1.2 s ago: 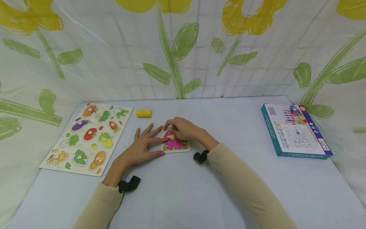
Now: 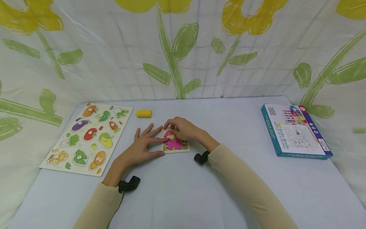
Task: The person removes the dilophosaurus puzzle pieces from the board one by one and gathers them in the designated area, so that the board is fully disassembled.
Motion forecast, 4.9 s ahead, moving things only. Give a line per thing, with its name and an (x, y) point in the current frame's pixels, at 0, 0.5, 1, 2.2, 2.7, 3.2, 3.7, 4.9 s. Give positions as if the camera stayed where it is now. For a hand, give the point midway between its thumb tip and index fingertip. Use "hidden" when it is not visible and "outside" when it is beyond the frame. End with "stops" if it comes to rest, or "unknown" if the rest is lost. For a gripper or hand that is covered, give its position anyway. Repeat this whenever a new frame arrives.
pink dinosaur head puzzle piece: (168, 133) (168, 133) (168, 132) (178, 129) (191, 130) (196, 131) stops
right hand: (165, 130) (165, 129) (165, 129) (176, 125) (189, 126) (194, 127) (195, 128) (192, 125)

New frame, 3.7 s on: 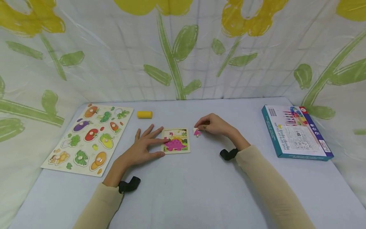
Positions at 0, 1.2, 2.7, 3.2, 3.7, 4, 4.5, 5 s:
right hand: (195, 129) (192, 126) (170, 135) (170, 135) (170, 135) (170, 135) (170, 134) (172, 130)

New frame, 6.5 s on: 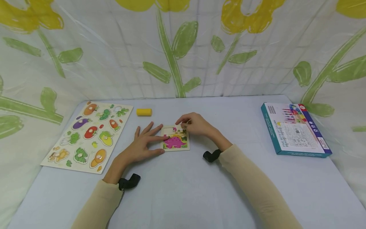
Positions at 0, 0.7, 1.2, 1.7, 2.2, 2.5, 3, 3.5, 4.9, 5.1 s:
cream puzzle piece with pink snout tip: (177, 128) (192, 129) (202, 129) (205, 129) (206, 129) (206, 129) (206, 128) (205, 129) hidden hidden
right hand: (177, 125) (192, 125) (202, 125) (205, 125) (205, 126) (206, 126) (206, 126) (204, 129) (193, 128) (186, 130)

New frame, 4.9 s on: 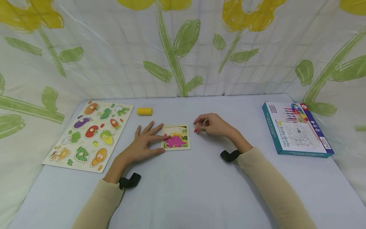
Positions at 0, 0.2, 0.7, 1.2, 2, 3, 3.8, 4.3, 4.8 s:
green foliage corner puzzle piece: (184, 129) (184, 129) (184, 129) (184, 130) (184, 129) (183, 129) (184, 129) (191, 128) (204, 128)
right hand: (193, 128) (186, 130) (179, 133) (179, 134) (179, 134) (180, 126) (181, 125) (190, 124) (203, 124)

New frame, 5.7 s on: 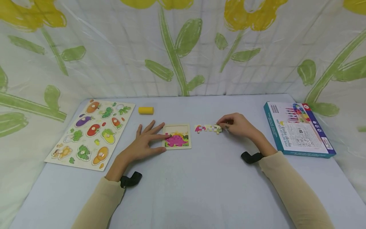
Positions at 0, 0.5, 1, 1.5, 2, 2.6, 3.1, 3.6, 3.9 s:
right hand: (217, 125) (217, 125) (217, 125) (217, 124) (217, 124) (197, 127) (177, 132) (172, 135) (172, 135)

